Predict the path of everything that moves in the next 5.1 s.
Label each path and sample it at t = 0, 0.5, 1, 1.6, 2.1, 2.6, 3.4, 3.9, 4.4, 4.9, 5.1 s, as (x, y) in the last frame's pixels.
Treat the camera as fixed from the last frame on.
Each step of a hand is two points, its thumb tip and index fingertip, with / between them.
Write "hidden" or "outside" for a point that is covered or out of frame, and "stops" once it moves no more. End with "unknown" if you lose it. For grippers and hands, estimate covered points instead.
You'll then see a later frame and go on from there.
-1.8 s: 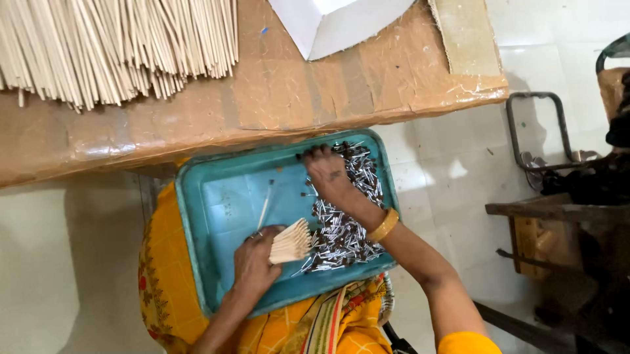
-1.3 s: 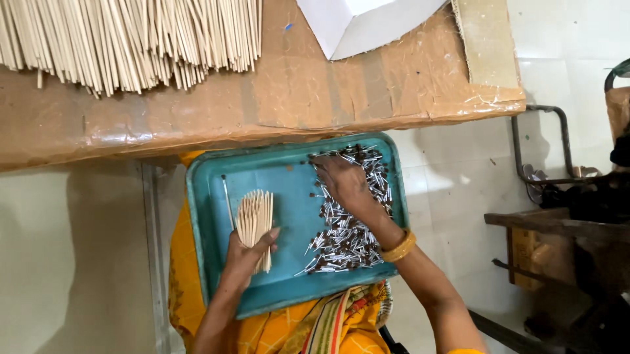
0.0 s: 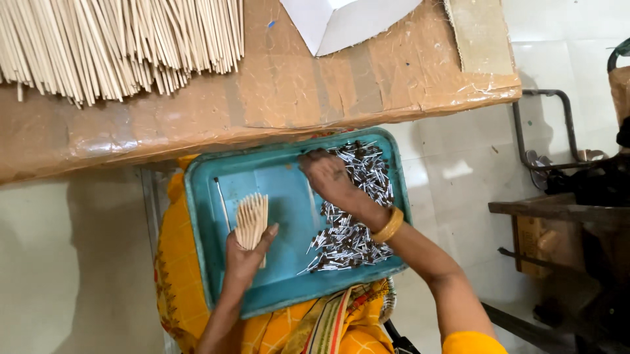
bundle of wooden sticks: (252, 224) (259, 222) (242, 239) (245, 233) (275, 235) (213, 230) (246, 237) (285, 255) (234, 248) (253, 236) (255, 233)
thin wooden paintbrush: hidden hidden hidden (277, 223) (282, 201) (226, 197) hidden hidden hidden hidden hidden
thin wooden paintbrush: hidden hidden hidden hidden hidden hidden (277, 230) (287, 228) (253, 202) hidden hidden
left hand: (274, 231)/(268, 223) (264, 238)/(263, 219) (261, 246)/(253, 241) (268, 235)/(268, 227) (273, 238)/(265, 223) (237, 232)/(235, 228) (267, 240)/(269, 234) (285, 260)/(275, 241) (255, 251)/(252, 247) (275, 243)/(275, 236) (280, 241)/(275, 236)
right hand: (306, 169)/(299, 162) (288, 206)/(284, 191) (302, 168)/(300, 159) (303, 182)/(300, 185) (293, 192)/(288, 195) (280, 260)/(277, 252) (308, 189)/(305, 190) (300, 205)/(301, 209) (302, 175)/(301, 166) (305, 194)/(305, 196) (297, 202)/(299, 206)

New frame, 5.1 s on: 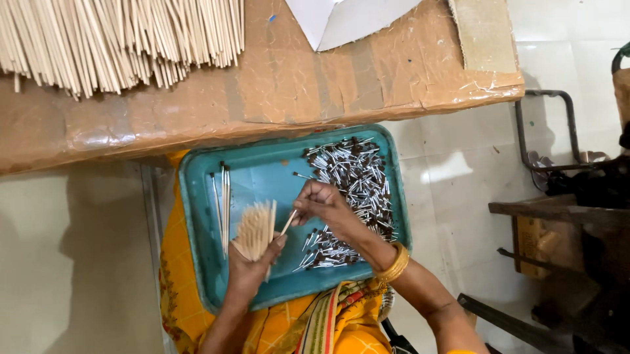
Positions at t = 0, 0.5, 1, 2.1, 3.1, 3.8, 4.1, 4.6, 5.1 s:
bundle of wooden sticks: (256, 233) (239, 245) (246, 240) (242, 243) (267, 244) (249, 236) (249, 239) (274, 245) (278, 241)
thin wooden paintbrush: (285, 227) (271, 217) (271, 217) hidden hidden hidden hidden hidden hidden
thin wooden paintbrush: hidden hidden (274, 233) (272, 211) hidden hidden hidden hidden hidden
thin wooden paintbrush: hidden hidden hidden hidden hidden (278, 232) (279, 233) (290, 220) (261, 221)
left hand: (280, 240)/(276, 235) (260, 250)/(259, 251) (265, 241)/(268, 237) (267, 248)/(264, 244) (273, 254)/(269, 238) (270, 241)/(274, 231) (273, 241)/(273, 234) (277, 247)/(276, 231) (271, 260)/(273, 238)
right hand: (298, 202)/(300, 206) (299, 178)/(294, 172) (300, 187)/(299, 193) (318, 165)/(315, 161) (310, 172)/(308, 157) (309, 185)/(305, 189) (305, 193)/(302, 198) (302, 199)/(302, 202) (312, 163)/(303, 153)

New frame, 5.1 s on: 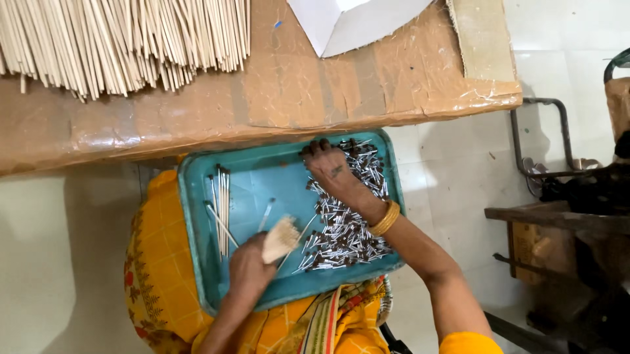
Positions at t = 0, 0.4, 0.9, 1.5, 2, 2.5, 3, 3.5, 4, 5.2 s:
bundle of wooden sticks: (281, 240) (247, 234) (255, 237) (251, 246) (254, 236) (284, 248) (255, 240) (255, 237) (280, 250) (260, 236)
thin wooden paintbrush: hidden hidden hidden hidden (280, 231) (297, 216) (236, 195) stops
thin wooden paintbrush: hidden hidden hidden hidden hidden hidden hidden (280, 234) (290, 222) hidden
left hand: (273, 259)/(275, 237) (269, 238)/(265, 228) (276, 235)/(278, 228) (263, 256)/(260, 243) (273, 240)/(275, 232) (285, 247)/(281, 229) (271, 250)/(268, 247) (276, 238)/(277, 232) (280, 255)/(275, 240) (278, 236)/(281, 232)
right hand: (316, 164)/(308, 153) (318, 162)/(314, 153) (317, 187)/(314, 189) (313, 182)/(312, 162) (309, 185)/(307, 184) (302, 200)/(306, 202) (311, 167)/(303, 158) (305, 189)/(306, 193) (297, 206)/(296, 210) (311, 188)/(311, 191)

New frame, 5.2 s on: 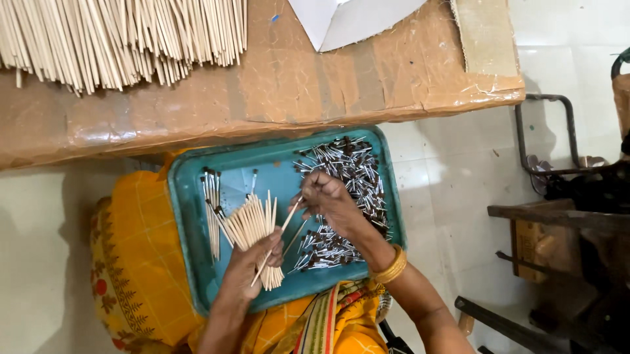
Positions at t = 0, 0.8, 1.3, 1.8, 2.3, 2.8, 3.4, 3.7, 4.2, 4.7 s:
bundle of wooden sticks: (256, 236) (235, 250) (248, 240) (275, 252) (243, 243) (252, 237) (234, 255) (242, 247) (245, 246) (250, 253)
thin wooden paintbrush: (279, 234) (266, 231) hidden hidden hidden hidden hidden hidden hidden hidden
thin wooden paintbrush: hidden hidden (272, 236) (285, 226) (268, 228) hidden hidden hidden hidden hidden
thin wooden paintbrush: hidden hidden hidden hidden hidden (282, 233) (264, 234) hidden hidden hidden
thin wooden paintbrush: hidden hidden hidden hidden hidden hidden hidden (267, 239) (273, 241) (266, 225)
left hand: (274, 236)/(276, 232) (256, 253)/(252, 257) (267, 237)/(268, 231) (273, 260)/(268, 244) (264, 246)/(260, 230) (276, 239)/(274, 234) (253, 259)/(247, 246) (264, 247)/(264, 237) (268, 247)/(270, 240) (254, 259)/(252, 245)
right hand: (307, 188)/(307, 191) (297, 172)/(295, 165) (298, 187)/(297, 190) (291, 212)/(290, 217) (301, 172)/(300, 164) (302, 195)/(304, 197) (296, 169)/(288, 161) (292, 190)/(292, 195) (297, 199)/(298, 205) (306, 189)/(292, 175)

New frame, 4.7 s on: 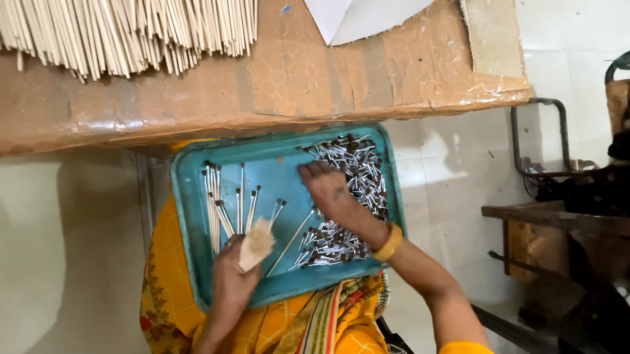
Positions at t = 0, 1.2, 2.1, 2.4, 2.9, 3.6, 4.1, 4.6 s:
bundle of wooden sticks: (256, 246) (269, 244) (259, 233) (282, 247) (245, 239) (266, 227) (254, 229) (245, 233)
thin wooden paintbrush: hidden hidden (287, 227) (297, 219) (294, 206) (294, 206) hidden hidden
thin wooden paintbrush: hidden hidden hidden hidden hidden (295, 221) (276, 189) hidden
left hand: (260, 252)/(259, 238) (271, 254)/(263, 233) (280, 233)/(281, 226) (280, 255)/(277, 236) (263, 242)/(265, 235) (290, 230)/(289, 224) (260, 235)/(259, 216) (249, 247)/(244, 229)
right hand: (314, 183)/(300, 169) (300, 194)/(297, 193) (311, 186)/(312, 190) (303, 203)/(305, 207) (321, 160)/(324, 153) (310, 194)/(311, 197) (306, 203)/(296, 194) (331, 170)/(321, 165)

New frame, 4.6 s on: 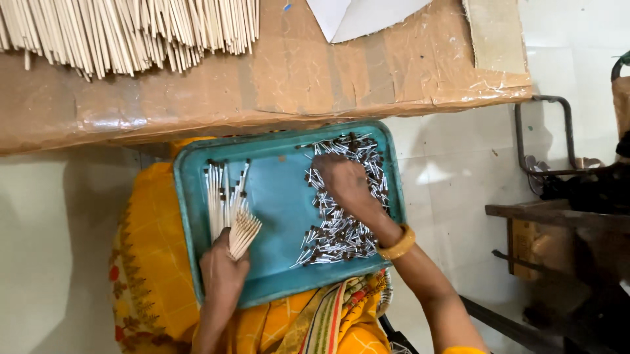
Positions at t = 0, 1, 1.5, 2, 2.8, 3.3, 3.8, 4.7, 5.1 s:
bundle of wooden sticks: (243, 234) (259, 233) (277, 244) (237, 250) (263, 234) (254, 236) (233, 245) (231, 249) (243, 238)
thin wooden paintbrush: hidden (286, 231) (288, 217) (262, 210) hidden hidden hidden hidden hidden
thin wooden paintbrush: hidden hidden hidden hidden (290, 224) (290, 225) (261, 218) hidden hidden
left hand: (247, 248)/(241, 230) (280, 237)/(281, 229) (273, 254)/(270, 236) (256, 251)/(256, 247) (281, 236)/(276, 231) (281, 240)/(276, 234) (255, 247)/(252, 252) (251, 245)/(249, 235) (262, 235)/(264, 225)
right hand: (327, 169)/(317, 164) (315, 187)/(315, 192) (298, 199)/(298, 204) (315, 162)/(309, 156) (307, 194)/(310, 197) (306, 196)/(310, 198) (305, 173)/(303, 162) (301, 192)/(298, 185) (307, 181)/(307, 182)

